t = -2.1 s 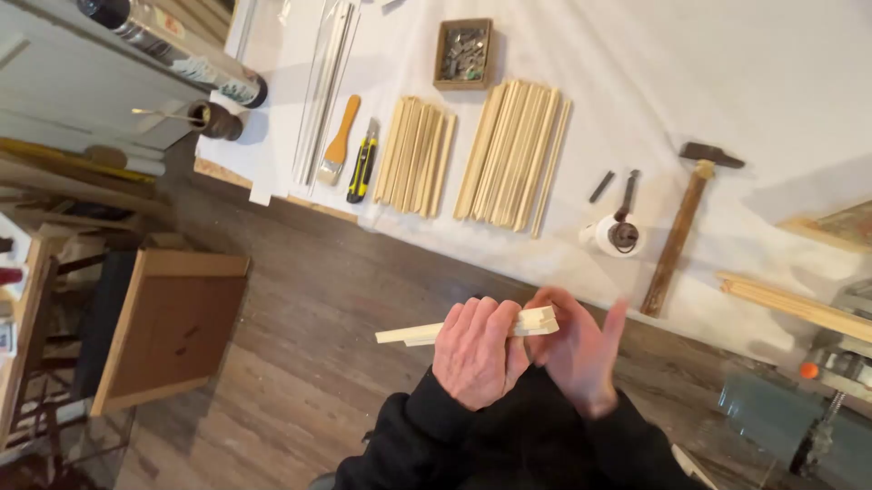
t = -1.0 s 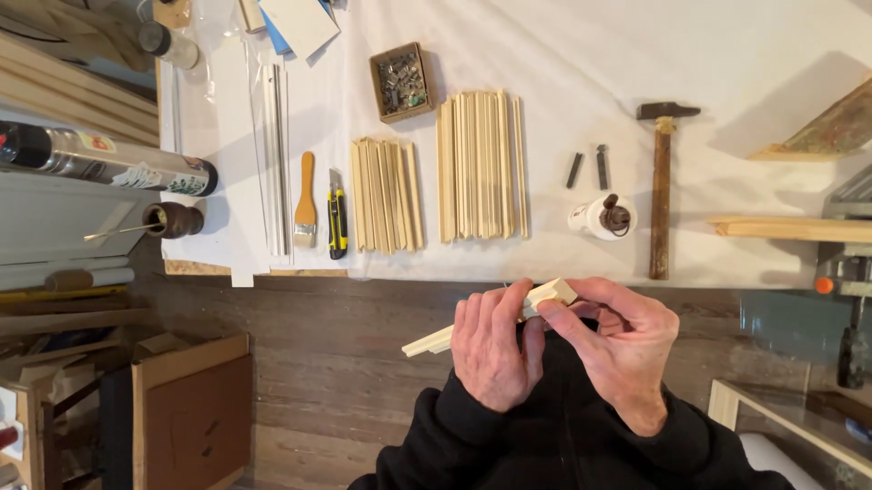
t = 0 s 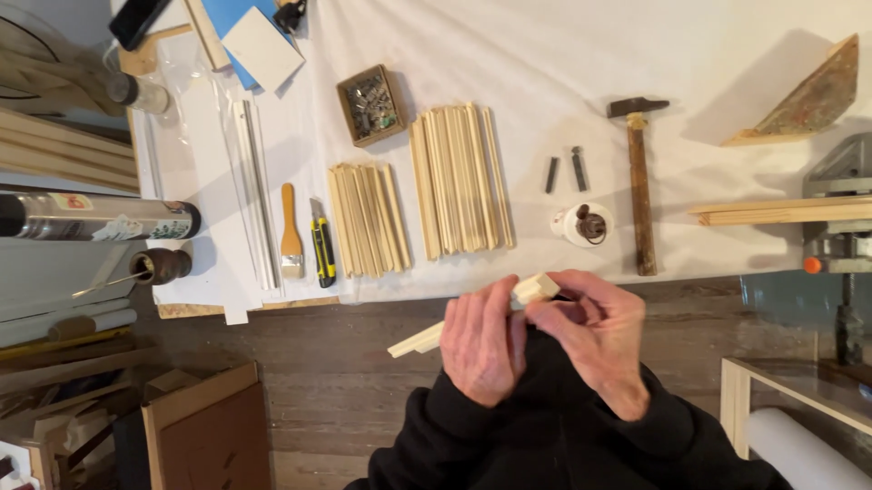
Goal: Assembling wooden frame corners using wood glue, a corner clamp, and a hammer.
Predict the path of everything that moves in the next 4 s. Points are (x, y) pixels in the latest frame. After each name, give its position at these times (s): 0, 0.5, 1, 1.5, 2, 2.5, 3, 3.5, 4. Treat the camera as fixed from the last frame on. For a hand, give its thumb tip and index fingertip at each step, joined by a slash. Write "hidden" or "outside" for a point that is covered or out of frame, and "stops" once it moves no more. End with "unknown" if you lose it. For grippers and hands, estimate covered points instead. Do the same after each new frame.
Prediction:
bundle of pale wooden strips: (474, 316) (458, 322) (450, 321) (478, 305) (490, 303) (507, 310) stops
white glue bottle with brown nozzle: (580, 225) (584, 224) (824, 107) (846, 172) (845, 179) (822, 155) stops
left hand: (518, 307)/(504, 272) (495, 303)/(488, 273) (495, 300)/(484, 272) (531, 292)/(523, 261) (550, 295)/(542, 260) (578, 305)/(568, 268) (584, 306)/(574, 269) stops
right hand: (536, 306)/(541, 277) (611, 213)/(551, 216) (821, 108)/(855, 60) (745, 156)/(777, 107) outside/(850, 104) outside/(855, 103) outside/(863, 99) outside/(855, 99) outside/(854, 97)

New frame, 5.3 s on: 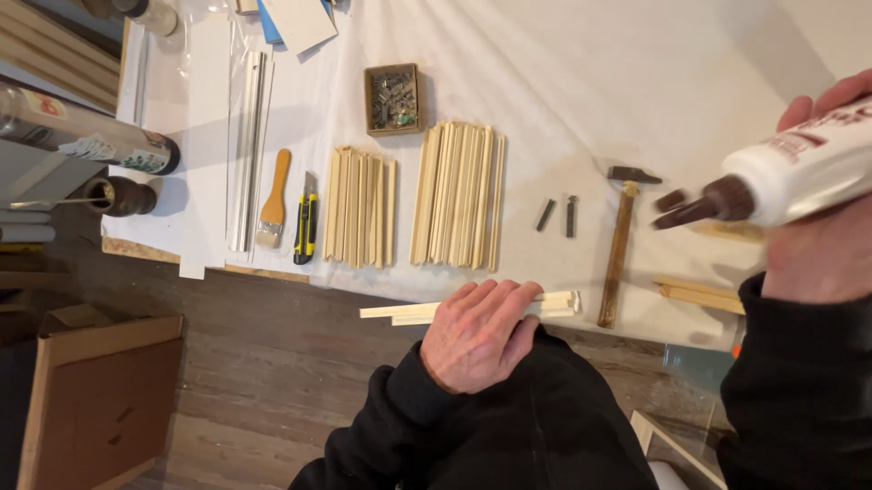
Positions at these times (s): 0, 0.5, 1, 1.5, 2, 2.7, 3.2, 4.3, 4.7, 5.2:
bundle of pale wooden strips: (470, 310) (425, 329) (423, 323) (463, 281) (493, 282) (488, 284) (498, 310) (507, 315) stops
white glue bottle with brown nozzle: (804, 166) (593, 65) (583, 48) (558, 48) stops
left hand: (531, 322)/(533, 290) (481, 321)/(474, 289) (473, 319)/(467, 284) (514, 282)/(509, 243) (539, 285)/(535, 243) (537, 290)/(541, 249) (552, 327)/(564, 280) (560, 342)/(571, 298) stops
right hand: outside/(829, 115) (574, 81)/(571, 71) (569, 83)/(571, 85) (534, 286)/(545, 252) (553, 284)/(564, 262) (590, 313)/(621, 262) (601, 362)/(622, 294) (661, 377)/(646, 299) (686, 395)/(651, 308) (717, 410)/(654, 328)

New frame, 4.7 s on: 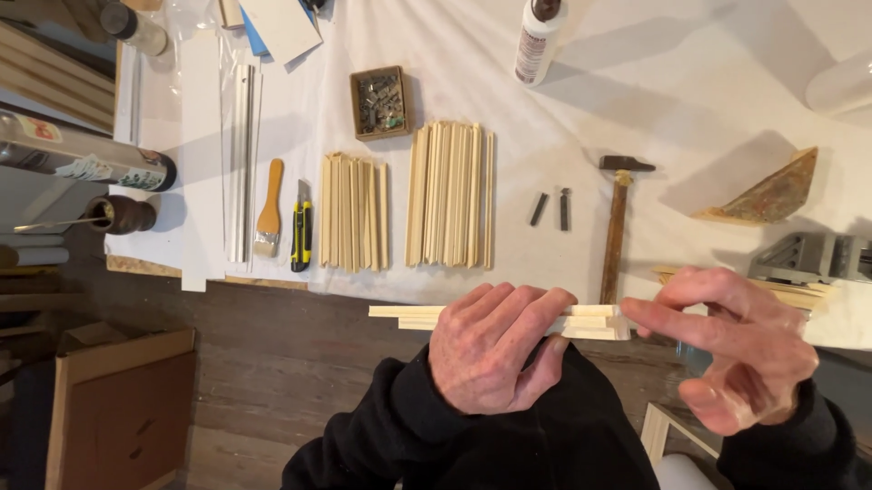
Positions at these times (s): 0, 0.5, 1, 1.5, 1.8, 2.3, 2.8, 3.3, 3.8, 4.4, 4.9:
left hand: (558, 340)/(565, 297) (557, 334)/(563, 292) (557, 319)/(556, 273) (557, 315)/(556, 274) (556, 318)/(555, 275) (557, 319)/(556, 276) (554, 321)/(553, 279) (557, 324)/(556, 279) (557, 327)/(556, 280) (554, 331)/(551, 286) (555, 334)/(555, 290)
right hand: (686, 390)/(648, 300) (719, 403)/(652, 321) (650, 397)/(614, 316) (644, 405)/(612, 305) (653, 402)/(614, 299) (693, 404)/(637, 294) (694, 400)/(623, 292) (680, 386)/(622, 295) (681, 389)/(624, 294) (690, 390)/(632, 295) (699, 402)/(635, 306)

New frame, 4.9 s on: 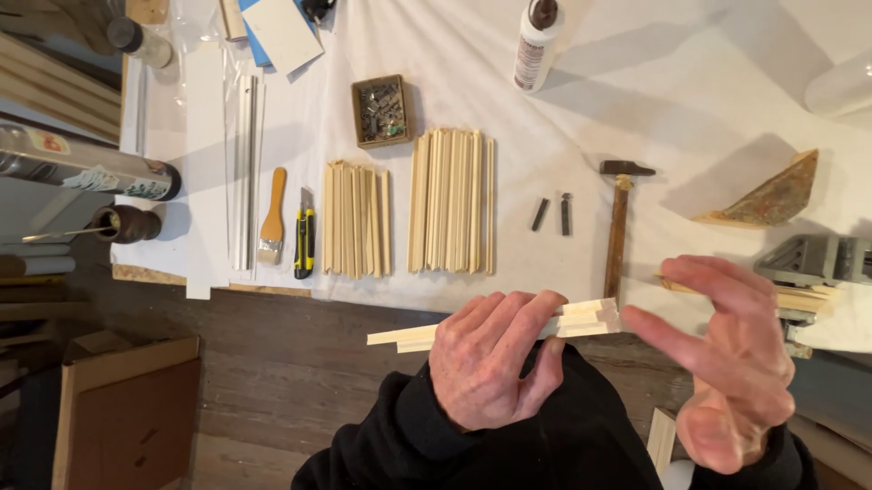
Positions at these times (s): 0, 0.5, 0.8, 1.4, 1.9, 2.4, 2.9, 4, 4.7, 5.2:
bundle of pale wooden strips: (495, 328) (493, 326) (496, 327) (496, 329) (501, 332) (500, 335) (498, 330) (455, 338) (569, 361) (803, 411)
left hand: (557, 337)/(557, 293) (556, 338)/(555, 296) (557, 341)/(559, 299) (558, 343)/(561, 303) (559, 348)/(562, 305) (554, 352)/(560, 307) (548, 344)/(552, 304) (484, 337)/(493, 310) (607, 367)/(616, 338) (843, 413)/(847, 383)
right hand: (701, 405)/(637, 308) (717, 402)/(634, 315) (716, 394)/(627, 309) (721, 413)/(637, 302) (727, 420)/(635, 311) (722, 419)/(635, 311) (717, 412)/(637, 307) (545, 368)/(547, 336) (670, 406)/(671, 406) outside

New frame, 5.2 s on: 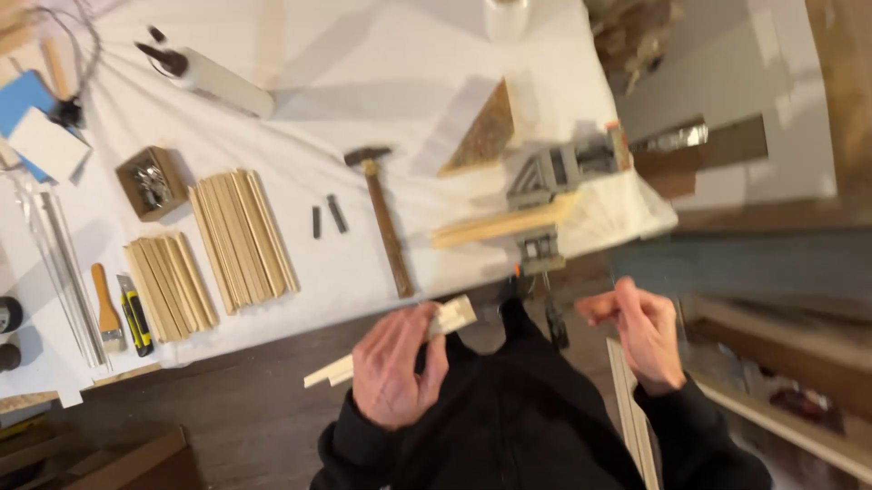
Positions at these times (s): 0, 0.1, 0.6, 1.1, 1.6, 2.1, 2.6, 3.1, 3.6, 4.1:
bundle of pale wooden strips: (391, 346) (414, 345) (388, 354) (314, 329) (361, 267) (548, 269) (568, 245) (527, 220) (513, 216) (470, 215)
roll of clear plastic wrap: (505, 18) (505, 18) (505, 18) outside outside hidden hidden hidden hidden hidden
long pale wooden strip: hidden hidden hidden hidden hidden hidden hidden (571, 140) (567, 118) (585, 112)
left hand: (436, 333)/(431, 306) (460, 329)/(454, 302) (434, 338)/(423, 307) (359, 310)/(348, 287) (411, 268)/(405, 240) (588, 295)/(606, 272) (604, 278)/(632, 264) (536, 230)/(557, 207) (509, 226)/(524, 205) (483, 224)/(494, 201)
right hand: (625, 286)/(600, 309) (624, 291)/(612, 284) (525, 71)/(574, 1) (377, 9)/outside (346, 66)/(352, 56) (538, 257)/(527, 260) (559, 238)/(548, 244) (572, 145)/(568, 145) (563, 113)/(569, 98) (583, 109)/(583, 98)

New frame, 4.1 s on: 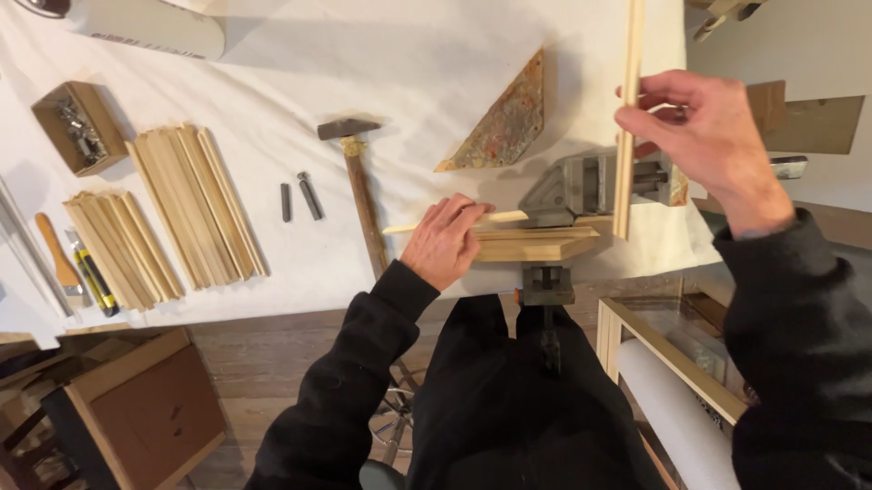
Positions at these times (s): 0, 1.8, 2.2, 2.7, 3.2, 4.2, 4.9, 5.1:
bundle of pale wooden strips: (456, 223) (298, 261) (488, 224) (493, 239) (497, 238) (509, 237) stops
long pale wooden strip: (628, 117) (615, 113) (621, 124) (611, 131) (589, 122) (585, 120) stops
paint-stained triangular wooden block: (501, 121) (501, 121) (501, 121) (501, 121) (501, 121) (501, 121) (546, 171) (555, 179)
left hand: (472, 235)/(489, 210) (299, 262)/(284, 246) (507, 236)/(509, 230) (503, 245)/(510, 234) (501, 247)/(512, 239) (486, 210)/(483, 183) (506, 196)/(519, 155) (518, 207)/(532, 162)
right hand: (626, 116)/(630, 92) (615, 128)/(612, 112) (617, 132)/(619, 112) (608, 130)/(618, 104) (580, 123)/(597, 104) (579, 129)/(596, 100) (586, 123)/(593, 102) (589, 121)/(590, 99)

